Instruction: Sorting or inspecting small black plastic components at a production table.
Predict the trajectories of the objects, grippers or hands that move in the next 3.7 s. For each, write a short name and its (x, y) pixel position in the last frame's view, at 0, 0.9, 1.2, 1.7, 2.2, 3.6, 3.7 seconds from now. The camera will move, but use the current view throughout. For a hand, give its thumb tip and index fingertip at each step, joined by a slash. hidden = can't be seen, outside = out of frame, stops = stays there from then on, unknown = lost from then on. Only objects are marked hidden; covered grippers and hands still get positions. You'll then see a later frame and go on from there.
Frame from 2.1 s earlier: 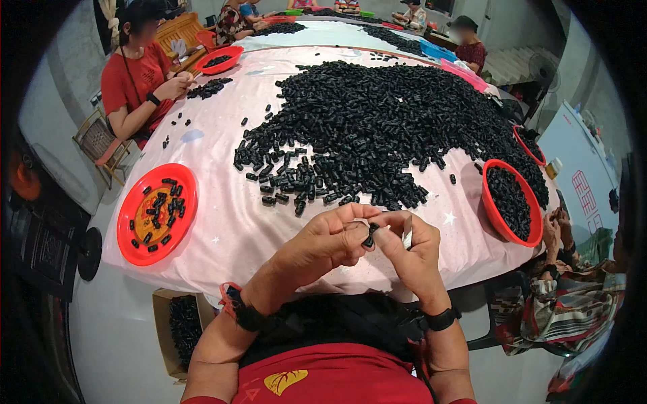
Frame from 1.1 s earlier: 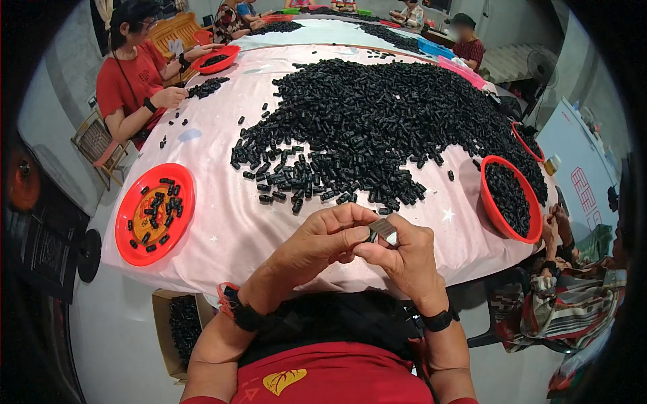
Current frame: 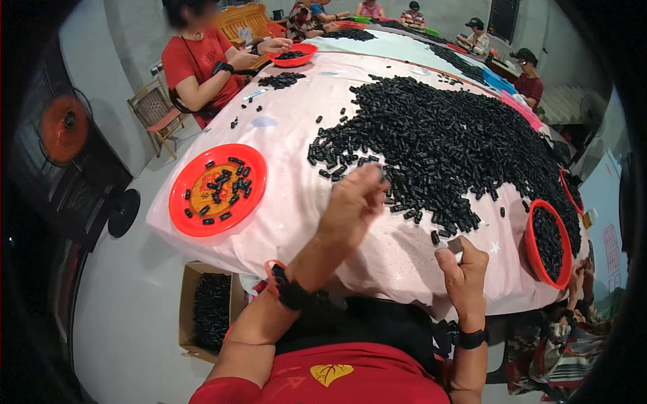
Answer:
flat metal blade: (454, 247) (458, 238) (452, 237) (453, 247) (448, 246) (472, 240) (472, 240)
small black plastic component: hidden hidden (365, 207) (428, 233) (436, 245) (439, 236) (439, 236)
left hand: (372, 169)/(378, 170) (375, 216)/(371, 207) (366, 209)/(364, 199) (422, 228)/(437, 223) (431, 239)/(445, 236) (429, 231)/(437, 232) (429, 231)/(437, 231)
right hand: (437, 250)/(443, 253) (444, 237)/(447, 243) (438, 239)/(443, 242) (430, 253)/(439, 248) (423, 255)/(437, 250) (451, 236)/(449, 238) (450, 237)/(449, 237)

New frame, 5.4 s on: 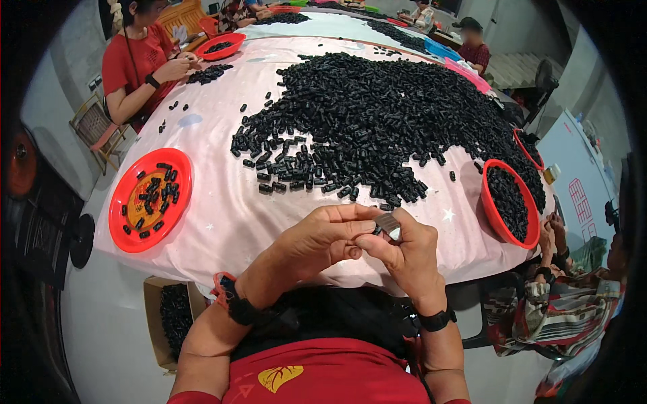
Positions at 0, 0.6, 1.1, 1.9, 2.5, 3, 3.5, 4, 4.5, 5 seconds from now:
flat metal blade: (389, 224) (387, 226) (387, 226) (389, 226) (388, 227) (388, 227) (388, 226) (410, 222) (415, 217) (392, 222)
right hand: (357, 241)/(384, 232) (357, 242)/(387, 236) (358, 242)/(386, 238) (358, 245)/(386, 237) (358, 242)/(387, 237) (359, 241)/(384, 236) (358, 240)/(382, 235) (386, 223)/(388, 211) (386, 215)/(388, 217) (367, 232)/(376, 227)

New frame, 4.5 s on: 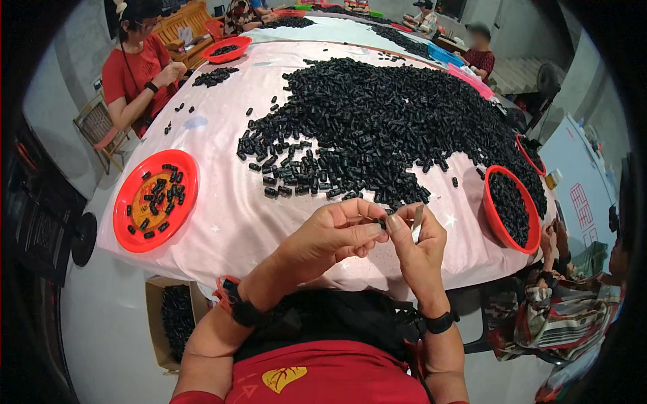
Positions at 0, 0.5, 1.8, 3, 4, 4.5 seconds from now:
flat metal blade: (418, 222) (395, 227) (391, 229) (389, 231) stops
small black plastic component: (385, 223) (379, 225) (383, 236) stops
right hand: (389, 220)/(391, 222) (371, 237)/(379, 232) (361, 247)/(388, 236) (360, 247)/(388, 241) (359, 248)/(385, 241) (359, 251)/(382, 243)

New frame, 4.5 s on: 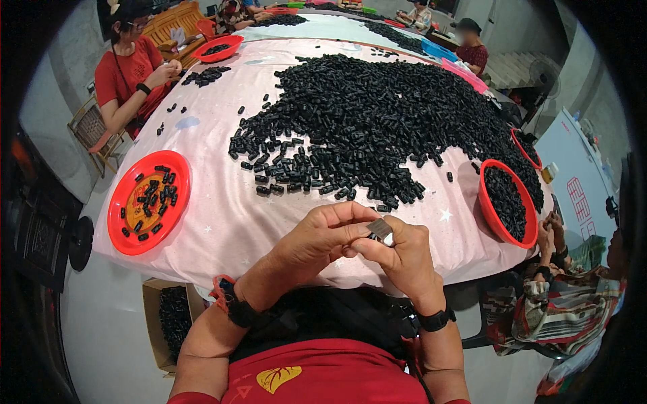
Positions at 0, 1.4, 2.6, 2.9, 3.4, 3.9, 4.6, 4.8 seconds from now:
flat metal blade: (381, 230) (377, 233) (407, 232) (413, 231) (393, 226) (387, 225) stops
small black plastic component: (372, 235) (370, 226) (367, 226) (374, 212) (371, 221) (374, 229) stops
left hand: (365, 228)/(377, 221) (364, 227)/(377, 220) (362, 215)/(373, 210) (364, 215)/(376, 207) (363, 216)/(379, 215) (367, 221)/(381, 219) stops
right hand: (352, 247)/(375, 239) (349, 247)/(367, 237) (380, 222)/(377, 213) (380, 221)/(384, 216) (359, 238)/(380, 232) (356, 243)/(381, 232) stops

